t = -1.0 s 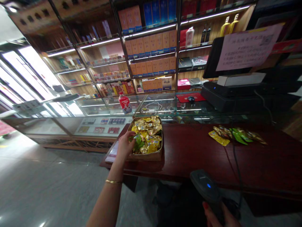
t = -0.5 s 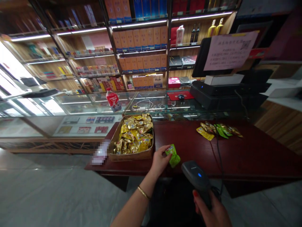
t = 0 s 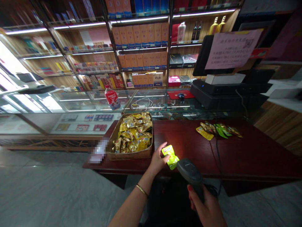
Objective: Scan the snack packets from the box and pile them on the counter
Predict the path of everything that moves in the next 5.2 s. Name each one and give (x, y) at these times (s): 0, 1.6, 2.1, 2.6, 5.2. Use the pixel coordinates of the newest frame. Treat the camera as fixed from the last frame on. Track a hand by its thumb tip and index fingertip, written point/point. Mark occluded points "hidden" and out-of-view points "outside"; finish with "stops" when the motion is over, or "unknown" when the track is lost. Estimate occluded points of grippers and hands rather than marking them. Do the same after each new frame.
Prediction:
green snack packet: (170, 157) (204, 133) stops
gold foil snack packet: hidden hidden hidden (159, 150) (196, 132)
left hand: (171, 157)/(166, 143) (144, 131)/(146, 127) unknown

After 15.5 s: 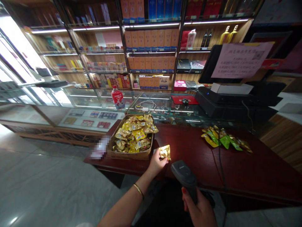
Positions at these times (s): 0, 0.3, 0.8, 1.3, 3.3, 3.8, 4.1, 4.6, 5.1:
black handheld barcode scanner: (185, 177) (186, 177) (184, 176) (182, 174) hidden hidden hidden (187, 189) (187, 187)
gold foil snack packet: (165, 153) (168, 154) (168, 155) (168, 153) (204, 139) stops
gold foil snack packet: (151, 129) (151, 129) (151, 129) (151, 129) (151, 129) (151, 129) (160, 136) (166, 166) (167, 169)
left hand: (169, 159)/(165, 150) (170, 161)/(169, 152) (166, 154)/(167, 160) (169, 157)/(170, 152) (204, 141)/(199, 130) (146, 134)/(150, 126) (151, 141)/(159, 135) (154, 160)/(168, 161) (157, 161)/(170, 165)
right hand: (184, 189)/(182, 193) (186, 189)/(184, 192) (183, 187)/(181, 188) (181, 186)/(180, 186) unknown

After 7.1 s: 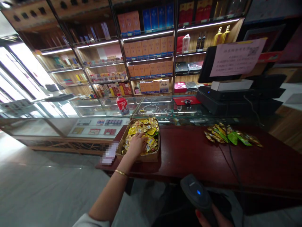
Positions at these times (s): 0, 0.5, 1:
yellow snack packet: (151, 144) (151, 143) (157, 148)
left hand: (144, 143)/(149, 140) (152, 145)/(149, 140) (155, 142)/(155, 141)

